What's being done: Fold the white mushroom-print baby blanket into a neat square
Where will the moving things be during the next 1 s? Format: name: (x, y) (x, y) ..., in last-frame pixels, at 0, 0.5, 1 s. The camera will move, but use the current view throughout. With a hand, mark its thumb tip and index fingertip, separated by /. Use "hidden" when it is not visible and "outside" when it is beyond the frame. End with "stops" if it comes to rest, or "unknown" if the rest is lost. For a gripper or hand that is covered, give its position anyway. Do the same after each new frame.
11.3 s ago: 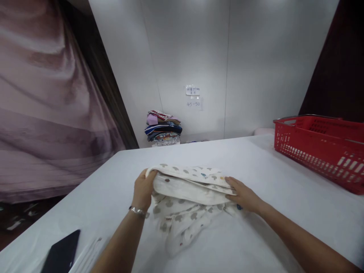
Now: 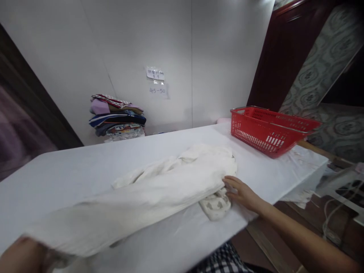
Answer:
white mushroom-print baby blanket: (154, 197) (160, 195) (160, 189)
right hand: (229, 193)/(222, 180) (223, 157)/(219, 155) (211, 145)/(212, 150)

